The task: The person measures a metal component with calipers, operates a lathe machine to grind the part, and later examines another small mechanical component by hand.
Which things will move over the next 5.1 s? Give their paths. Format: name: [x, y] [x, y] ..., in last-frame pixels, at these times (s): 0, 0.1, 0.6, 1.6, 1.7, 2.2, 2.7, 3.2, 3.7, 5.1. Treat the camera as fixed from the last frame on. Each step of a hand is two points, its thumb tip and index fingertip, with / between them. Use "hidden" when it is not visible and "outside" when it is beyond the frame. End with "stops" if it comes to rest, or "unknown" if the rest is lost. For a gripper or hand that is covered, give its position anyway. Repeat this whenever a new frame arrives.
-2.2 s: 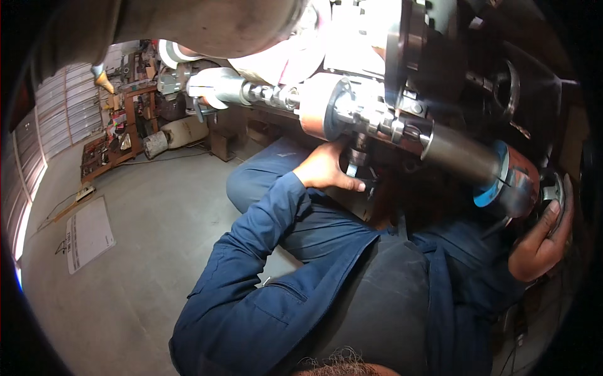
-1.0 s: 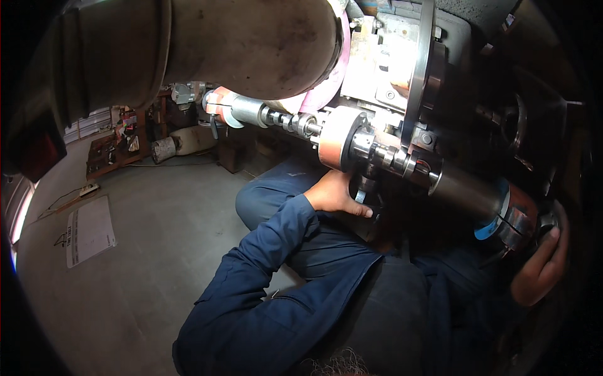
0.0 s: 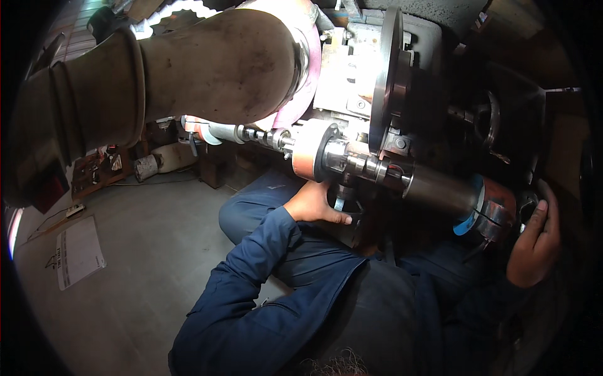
chrome spoked handwheel with crank: [529, 209] [530, 211] [530, 203] [530, 211] [531, 212] [529, 222] [530, 211] [529, 208] [530, 207] [532, 216]
right hand: [544, 202]/[542, 182] [543, 210]/[543, 188] [538, 189]/[537, 178] [539, 222]/[551, 194] [538, 199]/[549, 177] [535, 254]/[556, 246] [541, 222]/[546, 194] [539, 195]/[538, 180] [534, 185]/[538, 179] [536, 235]/[544, 208]

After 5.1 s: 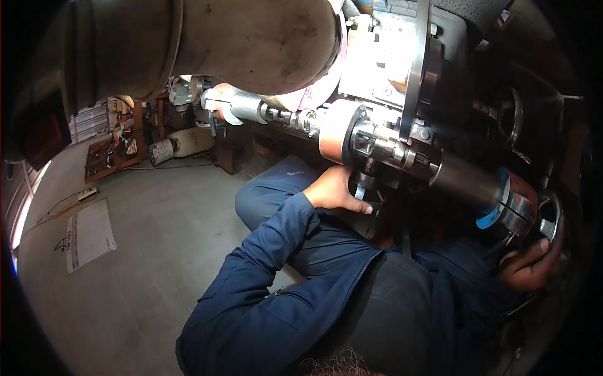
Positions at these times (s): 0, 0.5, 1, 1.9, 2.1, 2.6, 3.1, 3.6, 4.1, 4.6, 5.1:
chrome spoked handwheel with crank: [548, 218] [547, 213] [543, 208] [511, 272] stops
left hand: [364, 210]/[368, 165] [364, 211]/[368, 167] [226, 85]/[222, 76] [289, 111]/[263, 93] [325, 102]/[300, 73] [304, 92]/[295, 76] [311, 98]/[298, 81] [314, 102]/[291, 72] [327, 100]/[300, 75] [312, 93]/[291, 78] [318, 92]/[300, 69]
right hand: [551, 238]/[560, 211] [555, 221]/[561, 196] [553, 200]/[563, 175] [364, 107]/[361, 82] [362, 43]/[361, 42] [378, 11]/[376, 21] [368, 12]/[369, 20] [360, 13]/[364, 16] [370, 19]/[370, 23] [362, 15]/[362, 16] [362, 20]/[365, 16]

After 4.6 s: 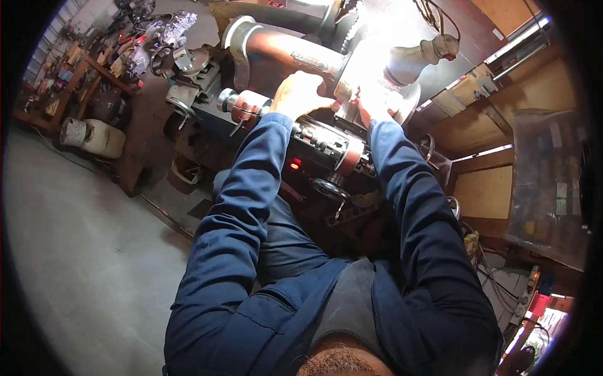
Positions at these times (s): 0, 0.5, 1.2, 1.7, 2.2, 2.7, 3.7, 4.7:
left hand: [334, 105]/[317, 92] [333, 108]/[323, 91] [337, 115]/[323, 96] [332, 105]/[322, 91] [317, 95]/[312, 88] [198, 140]/[194, 138] [223, 81]/[229, 88] [220, 88]/[235, 85]
right hand: [362, 80]/[359, 81] [362, 83]/[360, 82] [364, 91]/[358, 92] [485, 233]/[494, 227] [440, 249]/[439, 244] [439, 252]/[436, 246] [445, 246]/[445, 246] [425, 223]/[446, 212]

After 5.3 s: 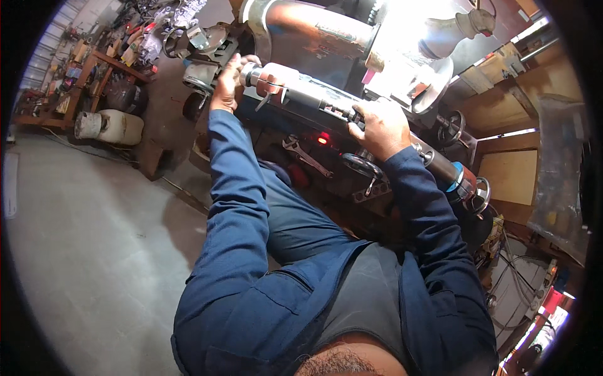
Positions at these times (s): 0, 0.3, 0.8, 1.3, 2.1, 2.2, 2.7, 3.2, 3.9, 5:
short steel camshaft with bearing: [347, 115] [350, 115] [374, 106] [483, 234] [406, 198] [406, 202] [406, 219] [406, 230] [404, 232] [463, 245]
small brown cardboard box: hidden hidden hidden hidden hidden hidden [487, 283] [487, 283] [491, 274] [465, 232]
round steel tailstock knob: [249, 74] [251, 75] [235, 70] hidden hidden hidden hidden hidden hidden hidden
left hand: [244, 64]/[257, 62] [242, 66]/[252, 64] [213, 59]/[216, 62] [399, 156]/[413, 138] [422, 189]/[415, 183] [424, 218]/[420, 214] [409, 232]/[411, 221] [418, 229]/[413, 225] [414, 239]/[405, 236] [458, 243]/[468, 238]
right hand: [354, 124]/[362, 110] [353, 123]/[361, 108] [373, 128]/[390, 112] [476, 237]/[481, 237] [453, 228]/[449, 226] [453, 230]/[445, 225] [456, 299]/[451, 308] [462, 312]/[461, 317] [489, 268]/[490, 270] [451, 252]/[467, 238]

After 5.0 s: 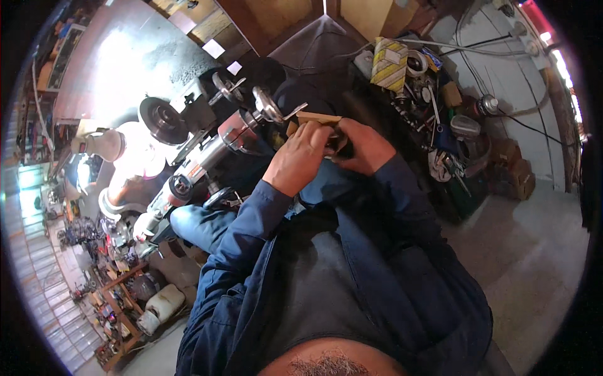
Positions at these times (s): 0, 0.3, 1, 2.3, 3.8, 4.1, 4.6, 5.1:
small brown cardboard box: [320, 130] [328, 139] [328, 140] [336, 135] hidden hidden hidden hidden
short dark steel camshaft: [413, 120] [413, 120] [413, 120] hidden hidden hidden hidden [403, 104]
left hand: [324, 149]/[324, 133] [321, 157]/[311, 135] [320, 159]/[312, 137] [311, 121]/[324, 115] outside outside [237, 63]/[229, 22] [301, 182]/[296, 182]
right hand: [338, 158]/[335, 127] [346, 154]/[343, 127] [350, 151]/[343, 133] [342, 150]/[338, 119] unknown

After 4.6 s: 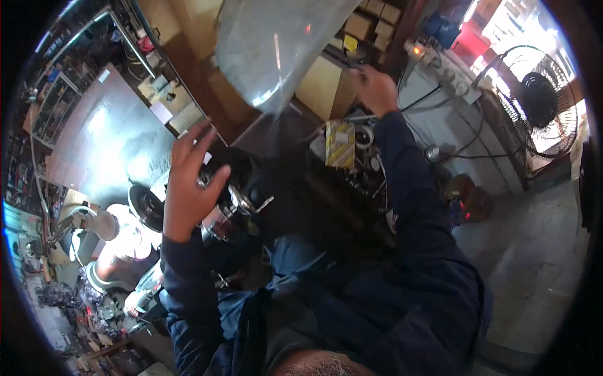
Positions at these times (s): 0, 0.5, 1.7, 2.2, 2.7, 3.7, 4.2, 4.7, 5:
short dark steel camshaft: hidden [355, 182] hidden [429, 173] [376, 195] [303, 218] [288, 230] [287, 235] [315, 196]
left hand: [224, 172]/[217, 138] [278, 261]/[274, 262] [276, 233]/[271, 232] [239, 245]/[241, 250] [285, 259]/[288, 239] [304, 226]/[295, 205] [295, 240]/[288, 222] [294, 242]/[287, 227] [298, 250]/[289, 227]
right hand: [360, 75]/[360, 71] [360, 184]/[366, 181] [372, 168]/[384, 167] [421, 169]/[431, 171] [375, 198]/[382, 195] [319, 219]/[313, 222] [307, 222]/[300, 236] [301, 230]/[297, 242] [325, 200]/[324, 211]

